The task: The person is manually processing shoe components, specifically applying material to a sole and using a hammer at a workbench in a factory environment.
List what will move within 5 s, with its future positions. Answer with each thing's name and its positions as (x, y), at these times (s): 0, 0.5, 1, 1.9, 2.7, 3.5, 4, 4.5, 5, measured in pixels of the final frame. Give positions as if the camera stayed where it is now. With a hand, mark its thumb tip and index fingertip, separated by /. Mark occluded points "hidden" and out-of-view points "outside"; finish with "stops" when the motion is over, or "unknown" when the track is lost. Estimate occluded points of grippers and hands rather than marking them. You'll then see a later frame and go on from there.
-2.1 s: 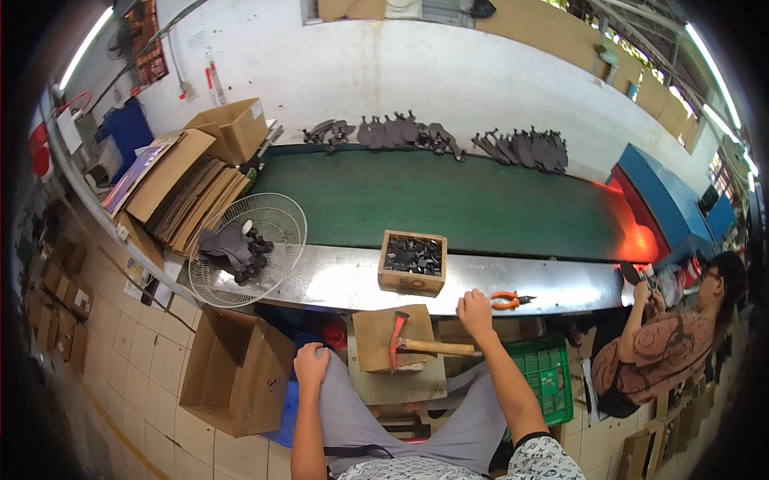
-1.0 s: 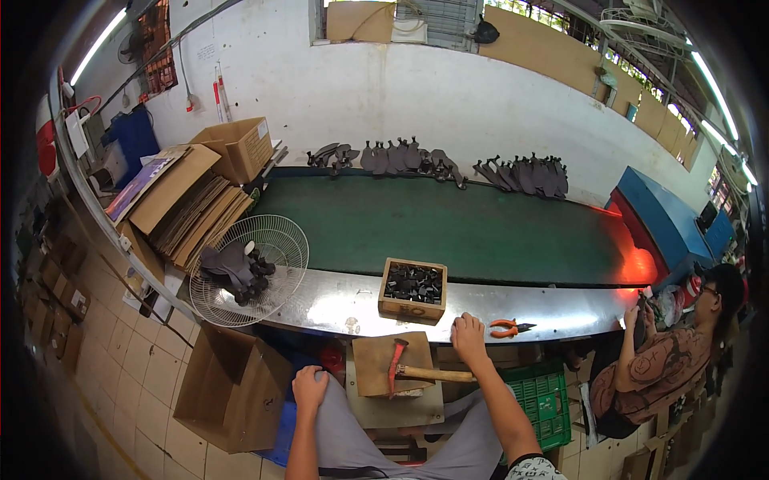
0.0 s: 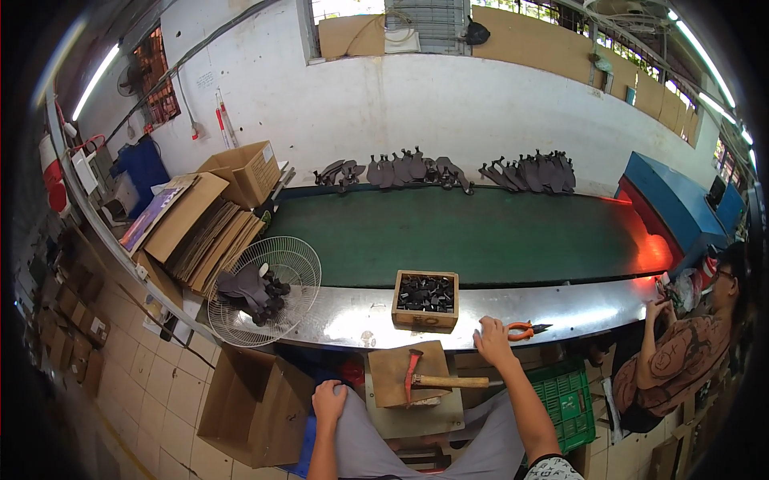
red-headed hammer with wooden handle: (433, 380) (433, 380) (433, 380) (433, 380) (529, 423) (523, 421) (529, 367) (461, 353) (439, 336)
dark gray high-heel shoe sole: hidden (585, 308) (558, 297) (361, 366) (411, 394) (410, 391) (410, 391) (406, 391) (413, 394)
small black heel tip: hidden hidden hidden hidden hidden hidden (467, 367) (432, 366) (419, 348)
left hand: (344, 387)/(339, 384) (341, 387)/(336, 383) (336, 387)/(331, 383) (378, 368)/(368, 353) (409, 351)/(390, 332) (427, 286)/(426, 285) (453, 372)/(462, 364) (410, 353)/(398, 338) (417, 355)/(414, 347)
right hand: (476, 336)/(482, 319) (481, 341)/(479, 328) (563, 326)/(568, 315) (411, 409)/(402, 366) (517, 431)/(523, 436) (500, 420)/(503, 420) (484, 385)/(484, 371) (440, 368)/(439, 366) (427, 351)/(427, 344)

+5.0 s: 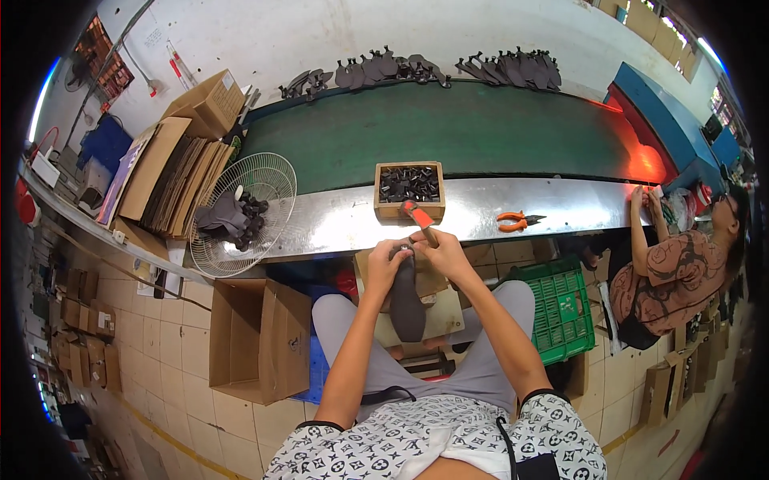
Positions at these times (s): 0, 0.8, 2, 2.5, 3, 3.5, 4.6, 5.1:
red-headed hammer with wooden handle: (425, 228) (410, 252) (451, 267) (432, 273) (424, 262) (417, 284) stops
dark gray high-heel shoe sole: (406, 295) (419, 307) (417, 304) (418, 304) (419, 380) (426, 412) (434, 467) (441, 477)
small black heel tip: (406, 244) hidden (409, 258) (419, 287) (432, 323) (447, 356) (491, 428) (499, 440)
left hand: (406, 252)/(402, 245) (409, 266)/(405, 249) (411, 282)/(384, 240) (410, 286)/(397, 249) (427, 344)/(430, 335) (446, 373)/(455, 388) (472, 440)/(459, 453) (474, 455)/(462, 455)
right hand: (415, 246)/(414, 239) (416, 263)/(413, 255) (437, 280)/(442, 263) (432, 288)/(434, 274) (432, 276)/(432, 255) (453, 358)/(436, 340) (489, 435)/(483, 413) (497, 443)/(489, 421)

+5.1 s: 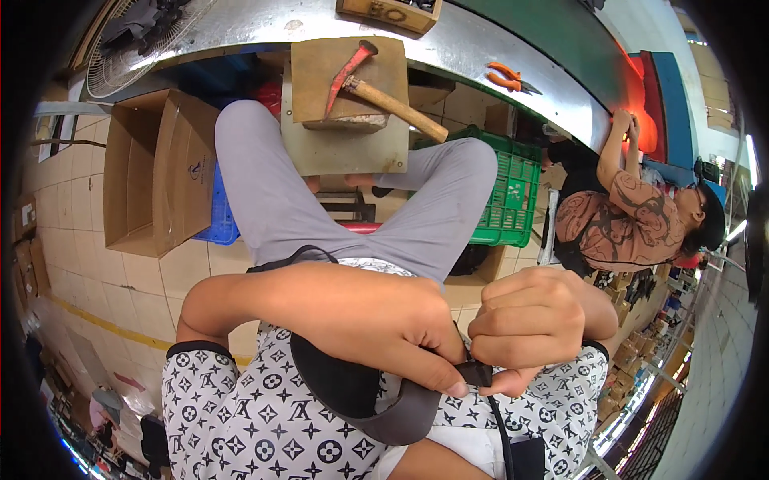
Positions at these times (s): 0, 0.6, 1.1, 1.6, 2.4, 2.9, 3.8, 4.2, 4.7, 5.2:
dark gray high-heel shoe sole: (390, 414) (415, 363) (390, 312) hidden outside stops
small black heel tip: (483, 374) (476, 266) (443, 215) hidden hidden hidden hidden hidden hidden hidden
left hand: (447, 393)/(419, 380) (473, 299)/(466, 312) (446, 237)/(437, 264) unknown
right hand: (480, 380)/(473, 343) (528, 280)/(455, 216) (490, 207)/(457, 191) (451, 156)/(433, 173) (458, 22)/(477, 12) (434, 22)/(463, 10) (437, 42)/(454, 29) (439, 46)/(455, 31) (447, 43)/(463, 34) (448, 42)/(453, 35)

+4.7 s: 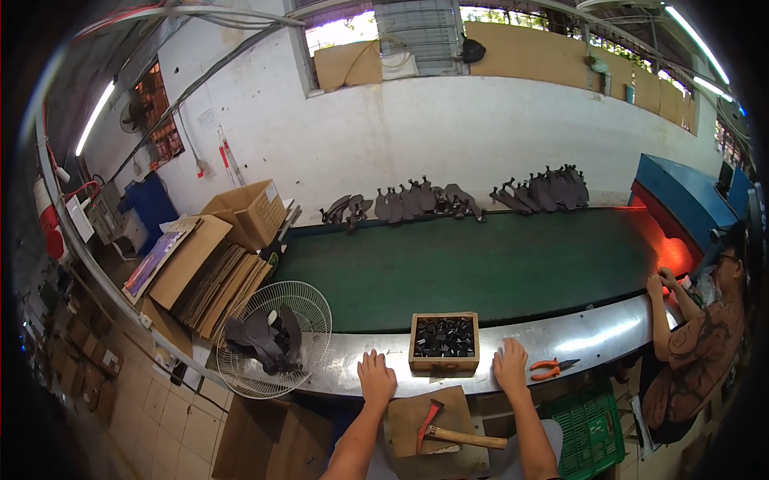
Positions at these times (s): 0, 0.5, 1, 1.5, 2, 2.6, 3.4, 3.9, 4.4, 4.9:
right hand: (497, 356)/(505, 342) (497, 355)/(498, 347) (496, 349)/(506, 339) (491, 345)/(498, 334) (498, 349)/(500, 342) (497, 345)/(503, 328) (493, 352)/(495, 345) (484, 349)/(489, 345) stops

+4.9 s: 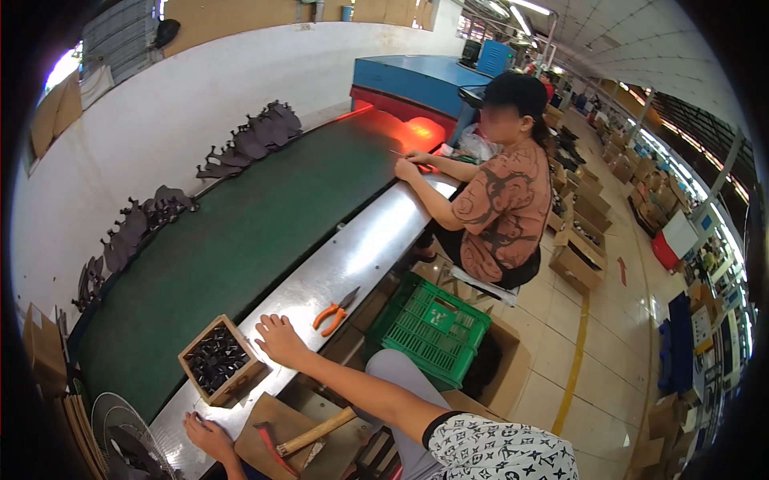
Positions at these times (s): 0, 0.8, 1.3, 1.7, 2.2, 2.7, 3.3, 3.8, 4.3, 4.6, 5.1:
right hand: (258, 340)/(260, 327) (251, 337)/(253, 329) (263, 334)/(260, 324) (266, 334)/(265, 332) (266, 339)/(259, 331) (271, 329)/(267, 325) (276, 332)/(269, 320) (270, 335)/(264, 320) (269, 342)/(265, 314) (270, 340)/(266, 316) (260, 332)/(260, 320)

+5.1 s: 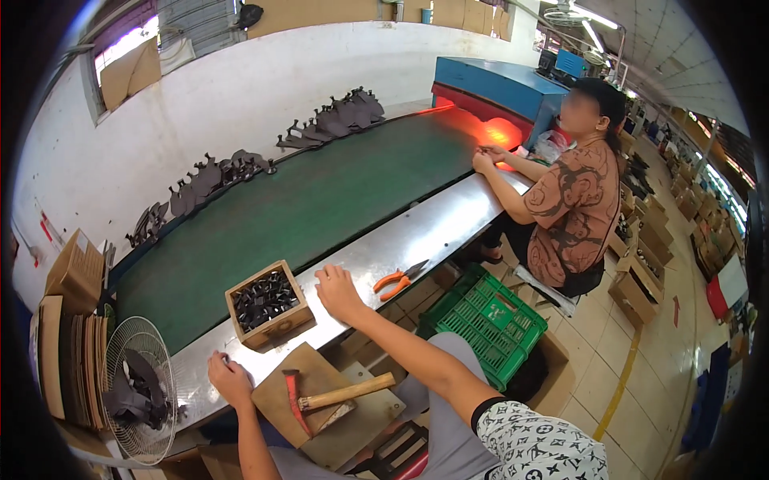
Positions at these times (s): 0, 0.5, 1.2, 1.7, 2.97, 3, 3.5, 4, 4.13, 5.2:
left hand: (229, 366)/(223, 355) (232, 368)/(224, 358) (238, 368)/(229, 358) (249, 388)/(240, 370) (257, 396)/(248, 376) (258, 397)/(248, 376) (252, 384)/(243, 367) (218, 350)/(220, 345) (203, 313)/(206, 309) (210, 288)/(197, 286)
right hand: (316, 288)/(319, 276) (318, 297)/(323, 286) (324, 295)/(326, 282) (334, 310)/(332, 292) (314, 279)/(312, 265) (314, 279)/(312, 264) (307, 271)/(306, 260) (317, 270)/(314, 263) (320, 271)/(316, 265) (232, 206)/(245, 206)

